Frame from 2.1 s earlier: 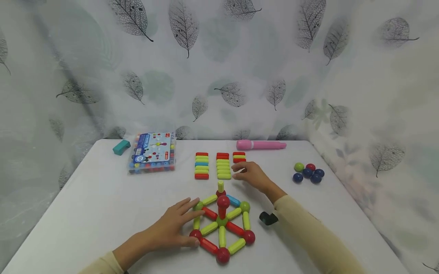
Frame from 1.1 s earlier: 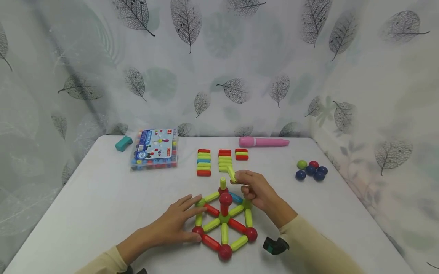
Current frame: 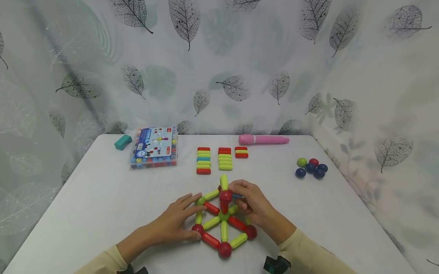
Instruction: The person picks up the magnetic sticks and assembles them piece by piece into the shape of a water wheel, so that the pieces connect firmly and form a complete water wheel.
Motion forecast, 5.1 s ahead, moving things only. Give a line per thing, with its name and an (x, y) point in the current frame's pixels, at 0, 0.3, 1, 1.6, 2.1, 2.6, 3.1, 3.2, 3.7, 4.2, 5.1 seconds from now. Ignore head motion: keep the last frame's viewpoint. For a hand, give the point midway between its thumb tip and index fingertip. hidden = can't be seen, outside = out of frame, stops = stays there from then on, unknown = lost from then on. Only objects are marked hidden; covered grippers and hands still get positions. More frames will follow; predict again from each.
dark blue magnetic ball: (300, 173) (300, 173) (260, 172) (222, 171) stops
red magnetic stick: (203, 171) (203, 171) (203, 171) (203, 171) (203, 171) (203, 171) (203, 171) (203, 171) (203, 171) (204, 171) (200, 180)
right hand: (232, 186) (266, 172) unknown

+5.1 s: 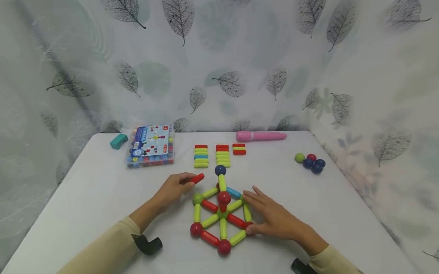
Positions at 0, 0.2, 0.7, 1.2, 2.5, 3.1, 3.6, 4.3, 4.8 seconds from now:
red magnetic stick: (197, 179) (196, 187) (198, 192) (215, 174) stops
yellow-green magnetic stick: (201, 165) (201, 165) (201, 165) (201, 165) (209, 192) (219, 177) stops
dark blue magnetic ball: (317, 168) (317, 168) (317, 168) (317, 168) (317, 168) (317, 168) (317, 168) (318, 166) (297, 159)
left hand: (198, 182) (200, 190) (200, 194) (199, 165) (207, 190) (199, 228) (196, 219) (201, 199) (205, 215)

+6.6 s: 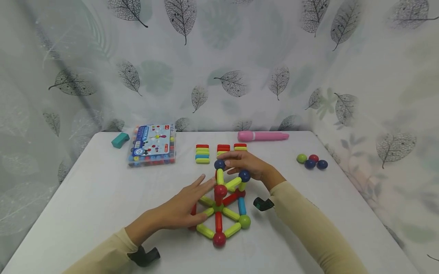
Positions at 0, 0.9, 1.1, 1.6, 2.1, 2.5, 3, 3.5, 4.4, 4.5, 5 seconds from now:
yellow-green magnetic stick: (225, 165) (225, 165) (226, 164) (227, 167) (231, 165) (231, 169) stops
left hand: (214, 198) (201, 210) (200, 211) unknown
right hand: (223, 161) (239, 160) (230, 164) (231, 168) (238, 165) (236, 166) (238, 164) (249, 181) (246, 181) stops

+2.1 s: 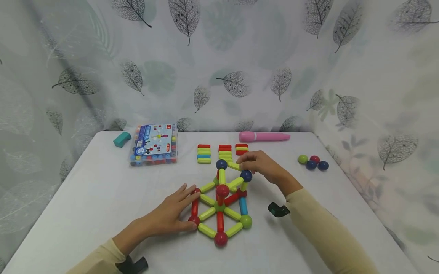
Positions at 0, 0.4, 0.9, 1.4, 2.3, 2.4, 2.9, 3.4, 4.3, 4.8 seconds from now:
yellow-green magnetic stick: (204, 161) (204, 161) (204, 161) (204, 161) (205, 161) (205, 162) (203, 162) (196, 176) (195, 186) (197, 184)
right hand: (240, 165) (238, 166) (240, 164) (251, 181) (249, 181) (249, 181) (248, 182) (246, 183) (245, 184) (248, 182)

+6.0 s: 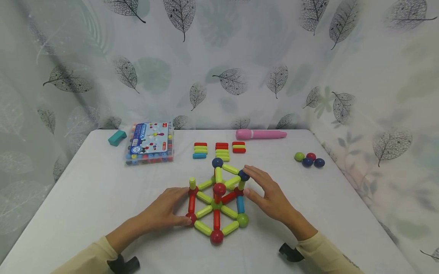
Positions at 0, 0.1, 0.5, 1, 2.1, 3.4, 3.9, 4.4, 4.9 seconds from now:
light blue magnetic stick: (200, 156) (200, 156) (200, 156) (200, 156) (200, 169) (211, 177) stops
left hand: (194, 206) (194, 205) (194, 204) (189, 186) (197, 169) (194, 211) stops
right hand: (245, 180) (245, 180) (246, 180) (248, 180) (248, 180) (250, 184) (247, 196) stops

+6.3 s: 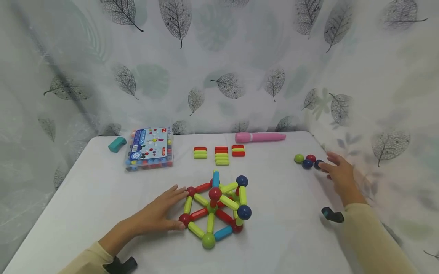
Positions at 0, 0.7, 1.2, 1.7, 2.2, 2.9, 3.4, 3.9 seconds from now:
dark blue magnetic ball: (318, 164) (268, 164) (227, 164) (223, 168) stops
yellow-green magnetic stick: (222, 163) (222, 163) (222, 163) (222, 163) (222, 163) (221, 162) (227, 162) (233, 173)

